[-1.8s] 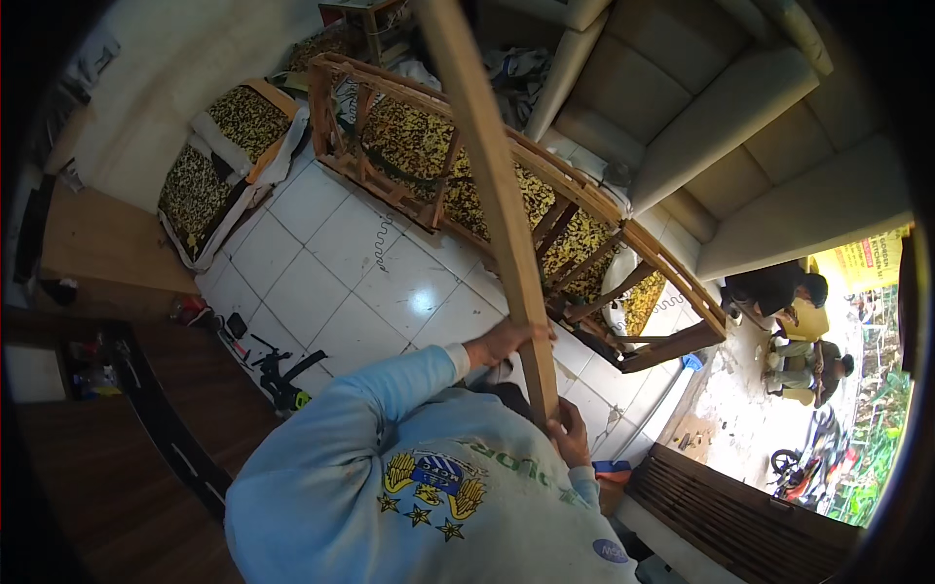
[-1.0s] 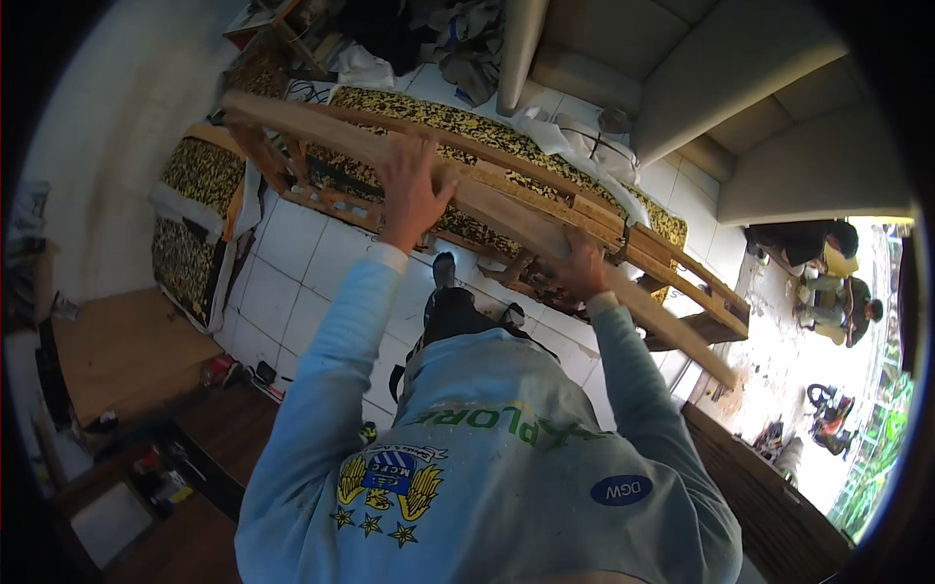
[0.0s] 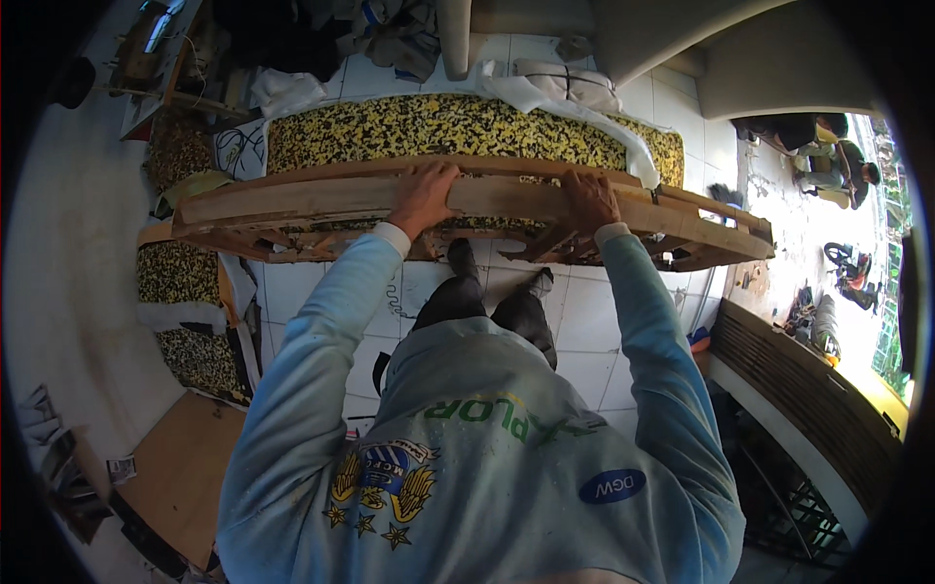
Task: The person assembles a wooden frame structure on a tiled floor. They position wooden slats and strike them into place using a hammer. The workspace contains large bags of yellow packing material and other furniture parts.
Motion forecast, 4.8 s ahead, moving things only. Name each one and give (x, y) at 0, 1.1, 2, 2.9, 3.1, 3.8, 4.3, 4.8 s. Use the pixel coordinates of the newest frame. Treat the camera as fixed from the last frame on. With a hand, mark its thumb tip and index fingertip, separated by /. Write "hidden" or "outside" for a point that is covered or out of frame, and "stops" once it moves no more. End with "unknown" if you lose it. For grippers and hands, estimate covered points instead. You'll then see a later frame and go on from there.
long wooden plank: (489, 196) (490, 202) (486, 207) (487, 223) (488, 220) (491, 211) (506, 199) (491, 198)
left hand: (457, 214)/(456, 171) (438, 219)/(443, 195) (442, 221)/(446, 190) (437, 232)/(445, 212) (443, 219)/(449, 209) (450, 233)/(448, 192) (437, 222)/(439, 183) (416, 221)/(414, 184)
right hand: (560, 216)/(564, 179) (558, 222)/(549, 191) (553, 222)/(552, 194) (563, 231)/(560, 213) (561, 231)/(558, 211) (538, 231)/(541, 191) (531, 208)/(532, 180) (511, 201)/(509, 172)

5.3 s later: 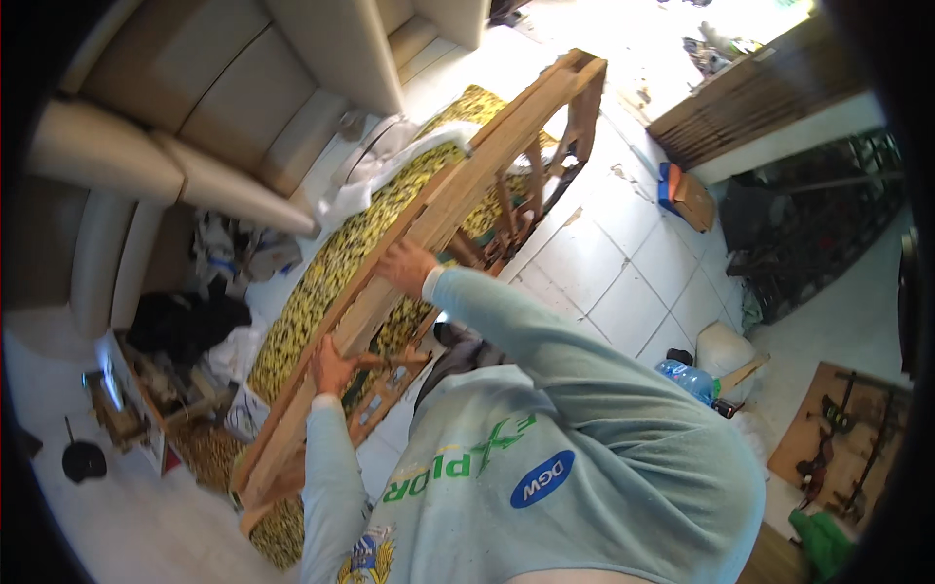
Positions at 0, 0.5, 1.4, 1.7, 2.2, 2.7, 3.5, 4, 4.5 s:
long wooden plank: (383, 292) (374, 308) (352, 283) (360, 292) (379, 301) (382, 301) (436, 232) (452, 240) (450, 237)
left hand: (359, 357)/(334, 337) (362, 357)/(337, 334) (329, 354)/(314, 327) (340, 360)/(321, 334) (358, 361)/(333, 338) (358, 362)/(338, 344) (395, 322)/(369, 296) (387, 335)/(367, 310) (388, 336)/(367, 309)
right hand: (397, 276)/(380, 267) (415, 279)/(391, 261) (389, 274)/(369, 259) (396, 289)/(372, 266) (408, 303)/(382, 272) (406, 297)/(374, 275) (488, 194)/(457, 167) (509, 188)/(477, 176) (500, 189)/(471, 173)

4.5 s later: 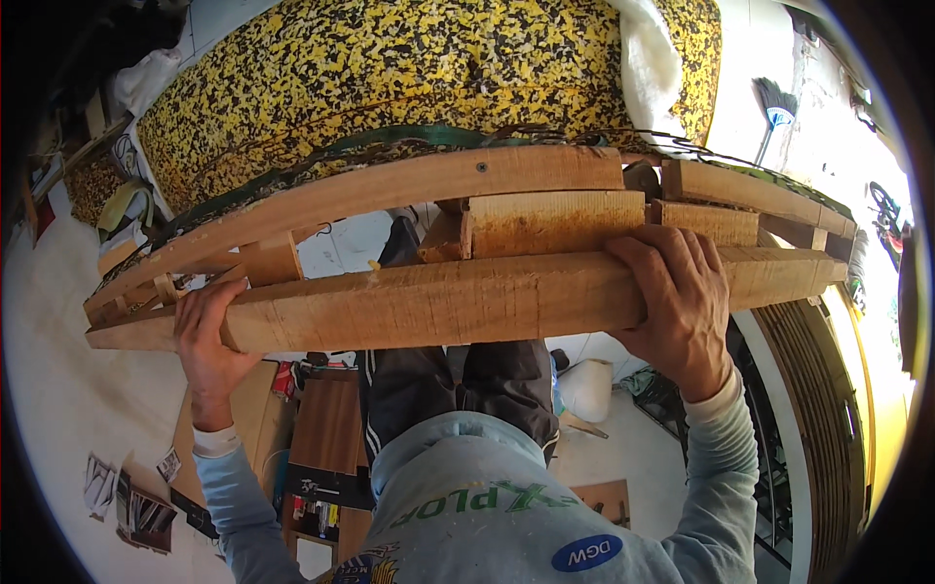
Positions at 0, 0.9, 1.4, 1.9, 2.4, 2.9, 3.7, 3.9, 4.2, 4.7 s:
long wooden plank: (453, 302) (390, 240) (357, 232) (356, 237) (373, 234) (368, 231) (305, 232) (311, 230) (332, 234) (355, 209)
left hand: (261, 331)/(239, 284) (290, 291)/(252, 242) (284, 280)/(253, 230) (286, 287)/(253, 242) (285, 281)/(252, 236) (283, 275)/(252, 228) (294, 274)/(260, 218) (294, 272)/(259, 213) (293, 286)/(263, 219) (304, 279)/(279, 208)
right hand: (613, 306)/(620, 244) (601, 240)/(619, 178) (608, 225)/(630, 175) (605, 230)/(626, 180) (598, 241)/(624, 188) (602, 236)/(624, 186) (613, 233)/(637, 183) (613, 232)/(636, 180) (610, 244)/(634, 184) (602, 213)/(628, 165)

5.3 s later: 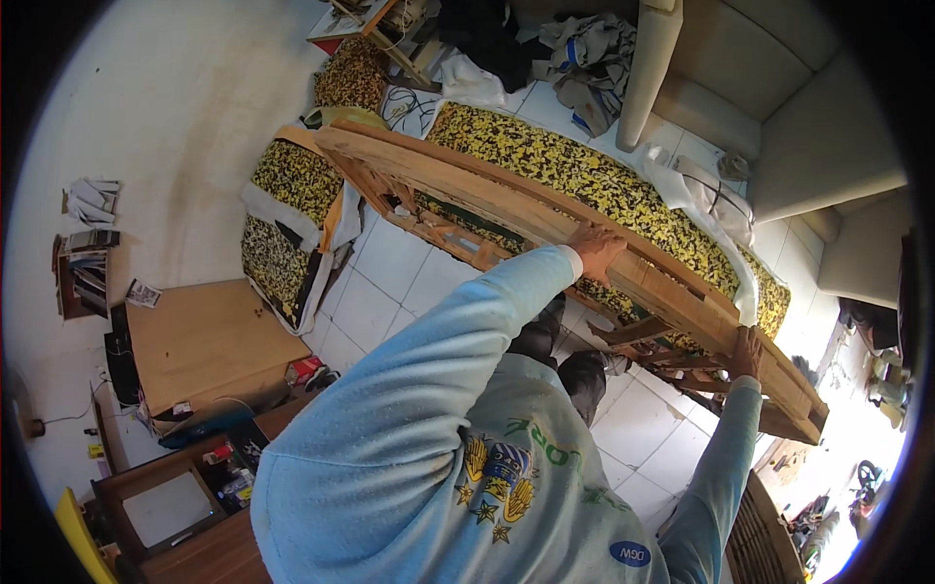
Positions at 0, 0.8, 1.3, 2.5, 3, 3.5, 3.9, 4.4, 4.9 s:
long wooden plank: (606, 263) (600, 253) (596, 248) (589, 251) (588, 247) (644, 287) (644, 282) (633, 276) (638, 263)
left hand: (606, 287)/(619, 245) (594, 283)/(603, 242) (596, 267)/(595, 231) (572, 270)/(575, 233) (559, 261)/(576, 221) (545, 254)/(564, 218) (547, 252)/(560, 223) (551, 253)/(565, 221) (549, 244)/(565, 220)
right hand: (717, 361)/(741, 327) (722, 359)/(750, 325) (722, 360)/(739, 339) (711, 355)/(725, 325) (702, 348)/(718, 317) (695, 323)/(703, 312) (696, 314)/(710, 304) (676, 334)/(704, 316) (580, 418)/(591, 417)

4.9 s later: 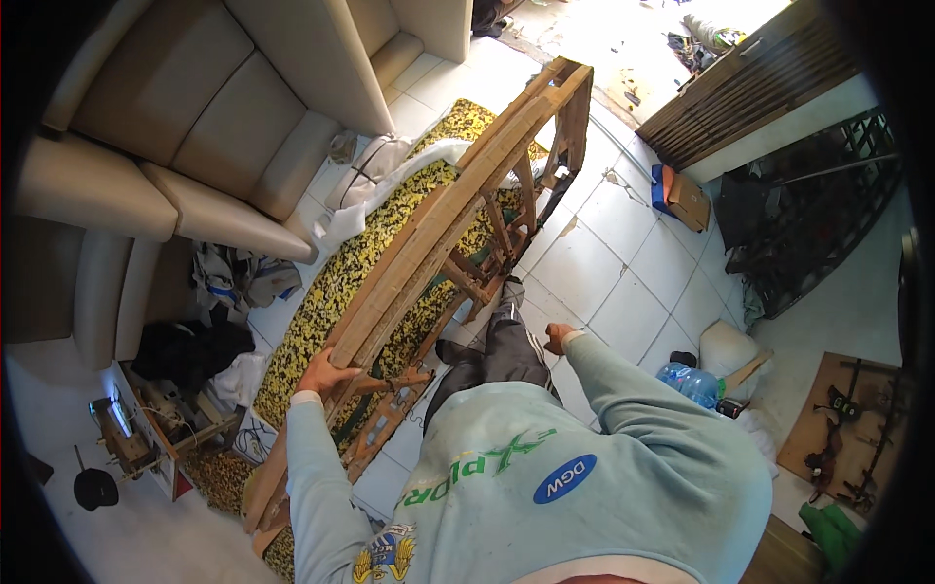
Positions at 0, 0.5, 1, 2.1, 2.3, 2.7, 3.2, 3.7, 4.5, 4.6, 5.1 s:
long wooden plank: (387, 289) (386, 307) (386, 314) (374, 333) (374, 335) (372, 334) (373, 330) (371, 327) (372, 332) stops
left hand: (358, 375)/(343, 352) (369, 377)/(341, 352) (370, 374)/(343, 353) (372, 367)/(345, 348) (373, 366)/(346, 347) (377, 358)/(348, 341) (376, 358)/(348, 339) (378, 358)/(348, 339) (380, 358)/(350, 338) (379, 359)/(349, 338) (374, 364)/(345, 342)
right hand: (545, 346)/(548, 332) (512, 307)/(516, 293) (522, 312)/(526, 298) (522, 309)/(526, 294) (521, 304)/(524, 289) (523, 294)/(523, 280) (516, 288)/(516, 273) (513, 288)/(515, 275) (512, 290)/(513, 277) (510, 291)/(511, 278) (504, 303)/(505, 289)

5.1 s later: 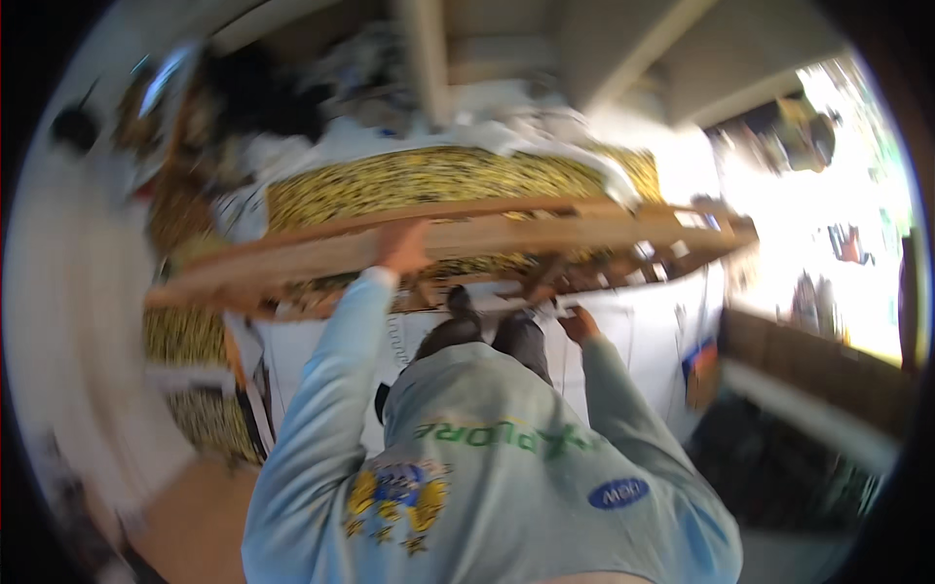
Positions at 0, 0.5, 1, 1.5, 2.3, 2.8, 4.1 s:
long wooden plank: (446, 239) (493, 235) (490, 227) (472, 272) (473, 346) (437, 381) (642, 582)
left hand: (432, 260)/(428, 220) (359, 220)/(321, 213) (315, 232)/(308, 246) (296, 306)/(302, 308) (347, 408)/(352, 399) (305, 440)/(345, 386) (602, 410)/(607, 390)
right hand: (555, 316)/(563, 308) (556, 346)/(566, 340) (569, 351)/(578, 345) (599, 393)/(606, 389) (613, 348)/(643, 329) (500, 416)/(500, 383) (667, 563)/(663, 567)

